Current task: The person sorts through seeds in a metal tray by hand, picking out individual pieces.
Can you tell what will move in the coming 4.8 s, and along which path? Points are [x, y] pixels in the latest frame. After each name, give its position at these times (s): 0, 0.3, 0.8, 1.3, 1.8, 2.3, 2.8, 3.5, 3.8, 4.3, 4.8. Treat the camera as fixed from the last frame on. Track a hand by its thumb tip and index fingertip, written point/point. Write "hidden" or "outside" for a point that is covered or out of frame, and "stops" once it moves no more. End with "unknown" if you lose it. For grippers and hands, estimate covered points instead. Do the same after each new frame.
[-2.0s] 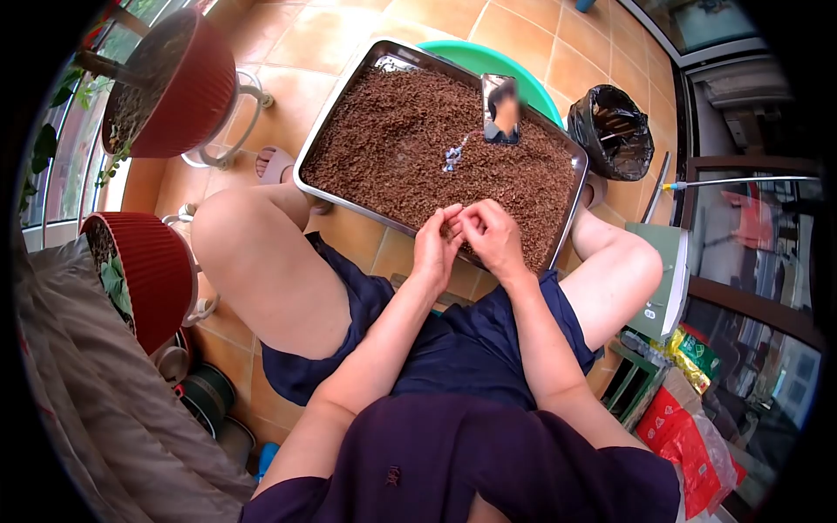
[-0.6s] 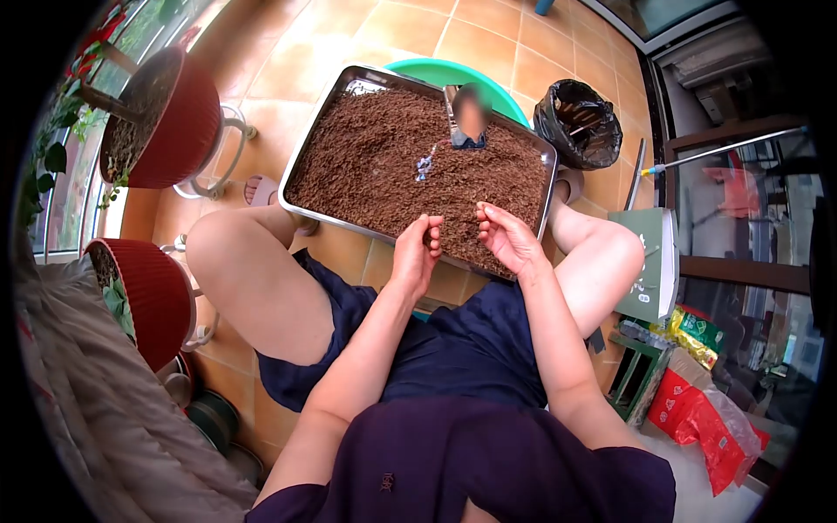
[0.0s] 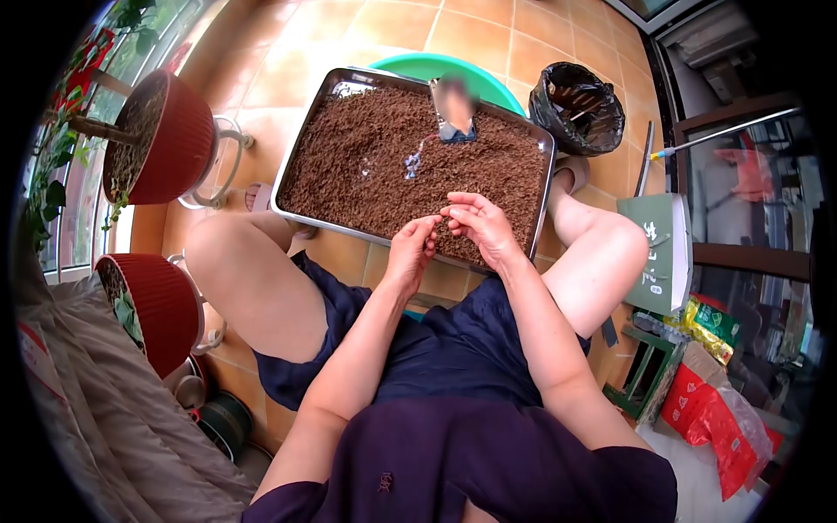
handful of small brown seed bits: [425, 243] [425, 247] [424, 244] [420, 239] [400, 244] [384, 241] [400, 240] [375, 255] [370, 255] [407, 248] [401, 244]
left hand: [430, 217]/[438, 220] [431, 220]/[434, 229] [431, 220]/[433, 226] [408, 219]/[426, 218] [395, 226]/[402, 231] [374, 223]/[384, 227] [391, 223]/[404, 224] [360, 239]/[369, 241] [355, 241]/[362, 242] [411, 223]/[414, 229] [422, 222]/[424, 235]
right hand: [456, 208]/[450, 198] [439, 220]/[432, 208] [440, 215]/[434, 207] [438, 221]/[436, 214] [451, 203]/[454, 203] [446, 192]/[447, 194] [484, 191]/[489, 190] [389, 221]/[391, 216] [397, 209]/[400, 208] [441, 205]/[444, 207] [432, 228]/[433, 226]

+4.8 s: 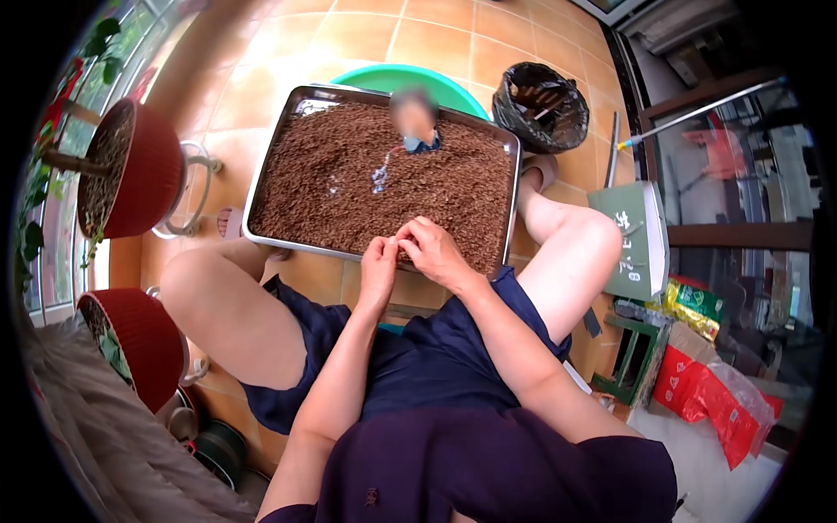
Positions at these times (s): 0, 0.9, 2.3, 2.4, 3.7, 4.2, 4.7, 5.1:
left hand: [393, 236]/[397, 249] [366, 240]/[363, 226] [369, 229]/[380, 224] [376, 229]/[386, 225] [358, 239]/[363, 247] [359, 239]/[364, 247] [370, 235]/[375, 245] [368, 238]/[372, 249]
right hand: [404, 241]/[405, 239] [432, 195]/[423, 177] [410, 216]/[412, 216] [408, 220]/[410, 219] [455, 210]/[459, 217] [438, 232]/[443, 234] [471, 214]/[474, 214] [454, 214]/[459, 213]

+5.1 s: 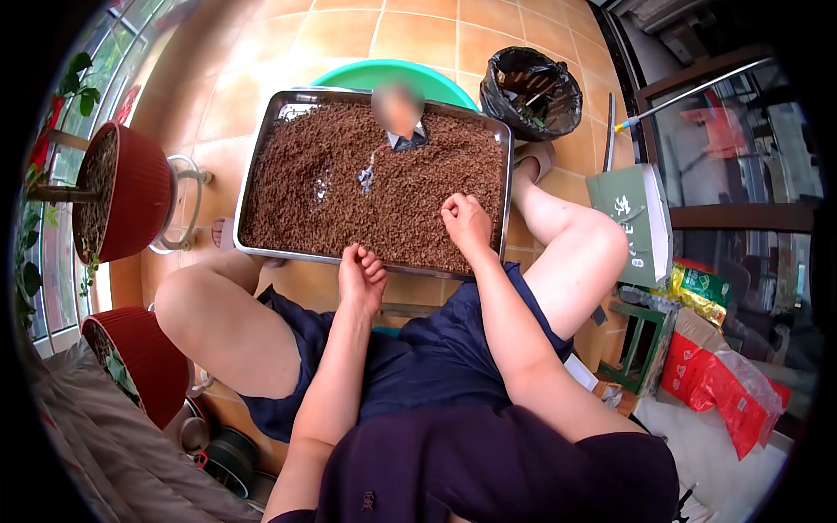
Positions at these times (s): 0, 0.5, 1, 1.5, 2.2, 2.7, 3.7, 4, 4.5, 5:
left hand: [357, 242]/[361, 254] [355, 246]/[359, 256] [343, 248]/[349, 259] [343, 246]/[350, 257] [348, 249]/[353, 258] [347, 248]/[352, 257] [341, 248]/[349, 256] [341, 251]/[348, 258] [349, 248]/[358, 251] [349, 248]/[361, 245]
right hand: [445, 211]/[450, 210] [430, 224]/[434, 220] [387, 213]/[391, 204] [431, 204]/[439, 207] [437, 206]/[442, 205] [426, 214]/[427, 217] [445, 202]/[446, 199] [418, 228]/[419, 225] [435, 205]/[436, 208] [403, 241]/[403, 237]

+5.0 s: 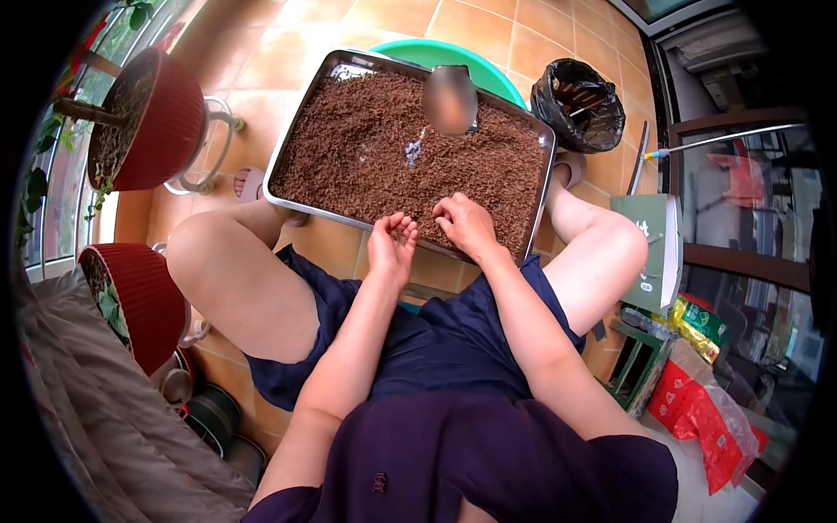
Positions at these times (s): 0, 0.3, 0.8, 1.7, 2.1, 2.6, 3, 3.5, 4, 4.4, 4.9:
handful of small brown seed bits: [398, 235] [391, 236] [400, 232] [389, 235] [372, 238] [351, 228] [344, 223] [350, 210] [365, 220] [377, 225] [364, 216]
left hand: [386, 216]/[399, 215] [380, 218]/[390, 217] [388, 215]/[404, 209] [376, 218]/[390, 215] [355, 224]/[367, 220] [337, 216]/[346, 214] [330, 210]/[340, 207] [339, 190]/[351, 191] [363, 188]/[370, 197] [380, 202]/[380, 206] [359, 199]/[359, 205]
right hand: [441, 220]/[442, 216] [456, 202]/[458, 200] [421, 215]/[420, 218] [448, 193]/[446, 198] [387, 194]/[393, 192] [374, 172]/[380, 172] [350, 169]/[352, 170] [348, 179]/[353, 174] [375, 177]/[377, 175] [387, 201]/[387, 198] [401, 181]/[399, 174]

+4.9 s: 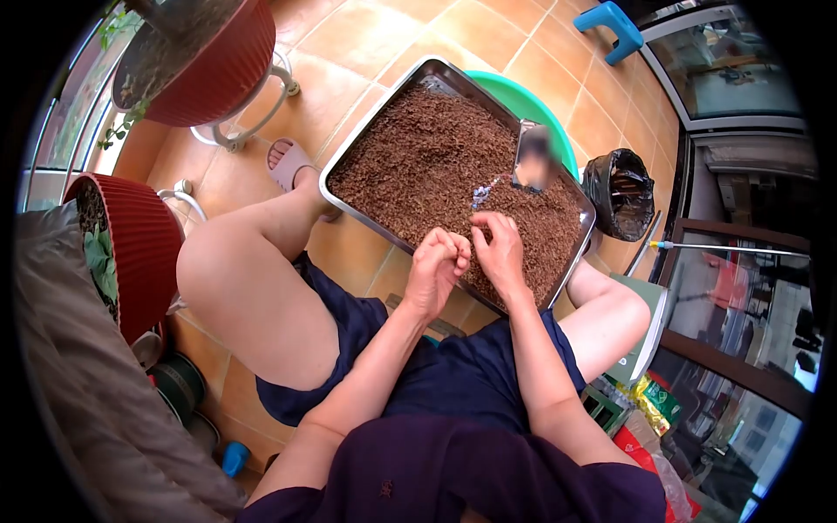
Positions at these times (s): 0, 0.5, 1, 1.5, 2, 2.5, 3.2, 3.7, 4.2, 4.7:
handful of small brown seed bits: [452, 263] [439, 232] [426, 257] [433, 275] [449, 274] [451, 276] [450, 276] [455, 277] [446, 270] [434, 266]
left hand: [453, 244]/[450, 250] [452, 236]/[451, 232] [426, 241]/[428, 240] [432, 256]/[435, 253] [451, 255]/[458, 254] [450, 257]/[460, 258] [447, 258]/[453, 270] [451, 255]/[461, 265] [436, 251]/[449, 248] [425, 245]/[434, 252]
right hand: [477, 230]/[478, 222] [381, 138]/[388, 117] [505, 264]/[502, 251] [541, 259]/[542, 255] [514, 247]/[516, 242] [483, 237]/[488, 236] [444, 223]/[449, 220] [498, 237]/[496, 237] [473, 261]/[472, 257] [469, 130]/[491, 118]

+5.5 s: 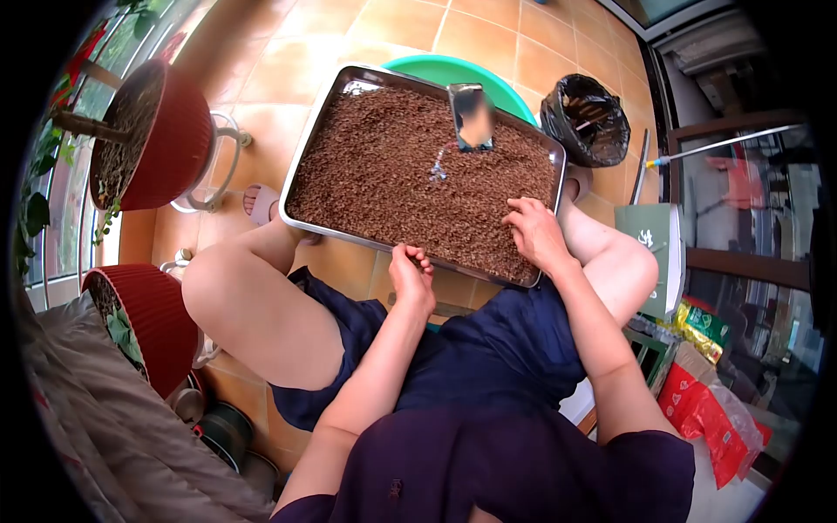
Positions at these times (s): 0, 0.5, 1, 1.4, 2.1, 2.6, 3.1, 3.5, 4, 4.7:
handful of small brown seed bits: [417, 263] [423, 265] [429, 258] [430, 256] [428, 259] [427, 260] [422, 256] [432, 250] [444, 250] [444, 248]
left hand: [402, 243]/[411, 252] [416, 246]/[425, 241] [416, 241]/[430, 240] [417, 239]/[433, 234] [417, 240]/[431, 240] [415, 242]/[429, 242] [412, 239]/[426, 238] [425, 229]/[439, 229] [454, 229]/[459, 229] [441, 226]/[450, 225]
right hand: [516, 231]/[509, 222] [470, 237]/[473, 234] [471, 229]/[472, 230] [449, 239]/[448, 240] [464, 183]/[469, 182] [460, 189]/[466, 189] [451, 195]/[455, 194] [464, 205]/[459, 208] [462, 227]/[463, 225] [472, 225]/[468, 223]

